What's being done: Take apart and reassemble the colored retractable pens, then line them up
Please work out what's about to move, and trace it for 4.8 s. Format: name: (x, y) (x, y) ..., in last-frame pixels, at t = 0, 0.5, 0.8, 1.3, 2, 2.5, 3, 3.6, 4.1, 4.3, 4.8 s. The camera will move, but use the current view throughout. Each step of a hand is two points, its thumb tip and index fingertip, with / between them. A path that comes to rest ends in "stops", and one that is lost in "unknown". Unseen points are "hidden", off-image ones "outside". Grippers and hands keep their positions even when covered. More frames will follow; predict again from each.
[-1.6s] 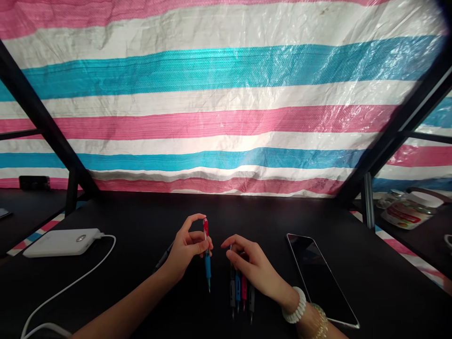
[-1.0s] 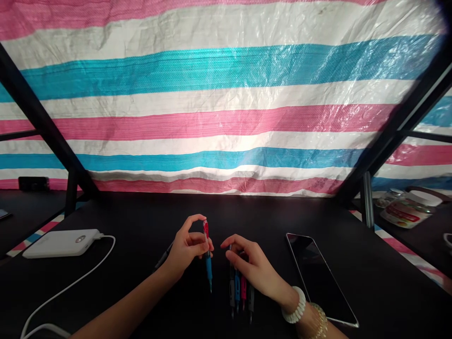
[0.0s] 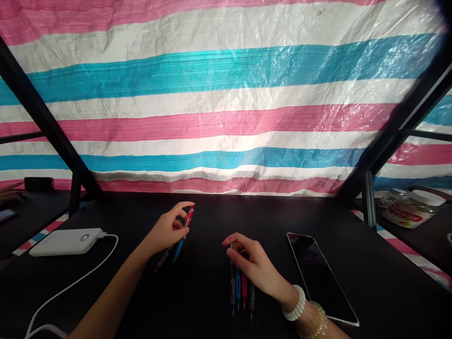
pink pen with blue grip: (183, 235) (175, 249) (176, 249) (177, 249) (177, 249) (177, 249) (177, 249) (177, 249) (177, 249) (177, 249) hidden
clear pen with gray grip: (233, 281) (233, 281) (233, 281) (229, 282) (217, 242) (226, 257) (224, 256) (222, 257) (221, 256) (219, 249) (220, 240)
left hand: (189, 229)/(195, 206) (179, 244)/(190, 222) (203, 243)/(216, 229) (227, 270)/(232, 275) (214, 245)/(220, 240) (230, 258)/(228, 255) (221, 256)/(224, 264) (219, 255)/(221, 265) (220, 254)/(223, 266) (220, 250)/(224, 249) (211, 239)/(216, 241)
right hand: (227, 248)/(223, 247) (228, 248)/(224, 247) (237, 236)/(234, 236) (241, 233)/(239, 234) (228, 244)/(231, 255) (237, 231)/(254, 253) (236, 238)/(250, 264) (235, 241)/(250, 263) (235, 243)/(250, 263) (236, 237)/(246, 254) (239, 228)/(249, 247)

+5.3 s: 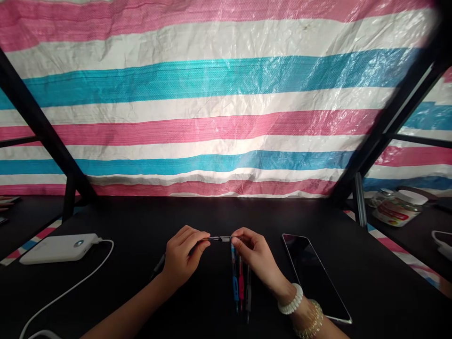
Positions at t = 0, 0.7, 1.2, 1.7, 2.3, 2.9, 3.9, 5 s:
left hand: (206, 240)/(212, 236) (202, 235)/(208, 232) (201, 234)/(207, 231) (202, 235)/(208, 233) (204, 232)/(203, 232) (205, 232)/(204, 233) (202, 229)/(201, 227) (196, 226)/(196, 223)
right hand: (230, 237)/(233, 243) (236, 229)/(238, 247) (235, 230)/(238, 252) (232, 234)/(237, 248) (230, 243)/(234, 246) (225, 251)/(225, 246) (228, 247)/(228, 244) (237, 240)/(233, 237)

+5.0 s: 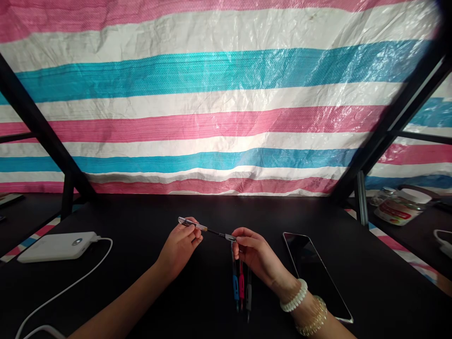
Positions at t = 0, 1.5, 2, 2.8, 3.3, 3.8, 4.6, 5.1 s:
clear pen with gray grip: (214, 233) (229, 231) (226, 224) (218, 228) (217, 232) (215, 234) (209, 231) (213, 241)
left hand: (196, 224)/(195, 222) (199, 227)/(196, 226) (200, 227)/(199, 225) (202, 231)/(201, 227) (204, 233)/(204, 229) (206, 235)/(206, 231) (206, 233)/(201, 233) (211, 245)/(204, 241)
right hand: (237, 239)/(234, 236) (240, 240)/(236, 236) (242, 231)/(241, 230) (248, 224)/(247, 228) (240, 229)/(240, 227) (238, 233)/(237, 231) (231, 230)/(224, 222) (236, 235)/(241, 253)

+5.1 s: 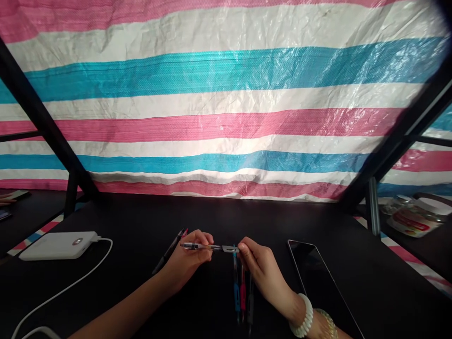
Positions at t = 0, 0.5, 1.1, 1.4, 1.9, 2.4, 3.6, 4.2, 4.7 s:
clear pen with gray grip: (214, 248) (214, 250) (213, 249) (213, 252) (211, 251) (212, 251) (211, 253) (209, 258) (207, 260)
left hand: (212, 252)/(205, 247) (211, 255)/(203, 251) (209, 251)/(200, 249) (208, 252)/(200, 249) (207, 250)/(200, 246) (209, 248)/(201, 245) (210, 250)/(204, 247) (211, 251)/(204, 250) (209, 255)/(200, 255)
right hand: (239, 243)/(244, 262) (240, 244)/(236, 235) (238, 248)/(237, 239) (240, 248)/(239, 261) (235, 258)/(234, 259) (234, 256)/(234, 253) (228, 263)/(232, 272) (223, 267)/(235, 287) (222, 268)/(232, 293)

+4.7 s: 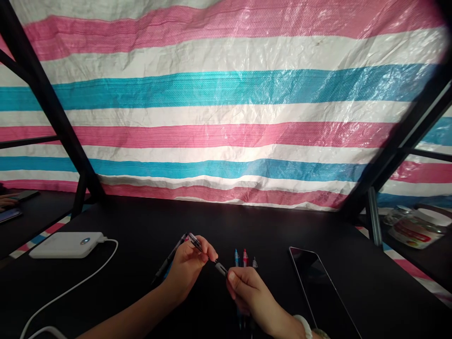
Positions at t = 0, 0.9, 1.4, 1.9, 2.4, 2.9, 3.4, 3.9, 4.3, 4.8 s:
clear pen with gray grip: (213, 259) (210, 260) (207, 257) (206, 261) (200, 255) (187, 258) (187, 253) stops
blue pen with blue grip: (237, 285) (237, 285) (237, 285) (237, 285) (237, 285) (237, 285) (237, 285) (226, 265) (222, 260) (219, 267)
left hand: (214, 255)/(204, 256) (210, 243)/(204, 221) (208, 241)/(202, 218) (208, 241)/(206, 222) (207, 238)/(206, 220) (191, 248)/(200, 229) (231, 286)/(244, 285) (218, 263)/(228, 264) (220, 259)/(223, 259) (205, 271)/(213, 280)
right hand: (226, 269)/(234, 296) (231, 263)/(224, 280) (232, 261)/(227, 279) (233, 262)/(228, 277) (234, 260)/(230, 274) (239, 255)/(233, 268) (251, 245)/(243, 258) (239, 251)/(233, 254) (234, 257)/(241, 279) (242, 268)/(235, 280)

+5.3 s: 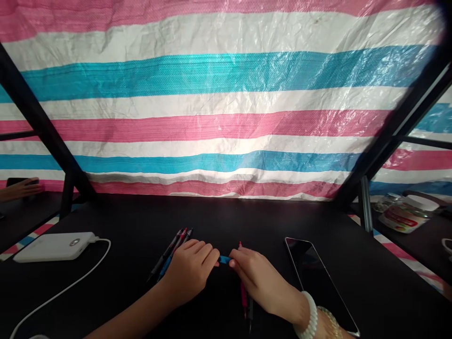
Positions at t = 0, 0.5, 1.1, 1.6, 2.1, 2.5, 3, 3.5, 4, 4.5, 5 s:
blue pen with blue grip: (217, 258) (218, 265) (217, 253) (218, 262) (219, 260) (216, 255) (216, 251) (215, 249) (214, 247) (215, 244) (215, 242)
left hand: (213, 255)/(214, 263) (210, 259)/(213, 274) (213, 253)/(216, 253) (216, 261)/(221, 262) (217, 260)/(223, 255) (213, 253)/(215, 256) (214, 252)/(216, 247) (212, 251)/(216, 245) (207, 251)/(212, 251) (207, 246)/(213, 244) (208, 245)/(205, 234)
right hand: (231, 258)/(235, 275) (234, 268)/(235, 279) (239, 238)/(242, 268) (226, 260)/(229, 266) (234, 243)/(242, 268) (233, 241)/(244, 259) (235, 238)/(243, 261) (236, 236)/(241, 258) (235, 240)/(237, 243) (237, 236)/(240, 250) (240, 235)/(239, 250)

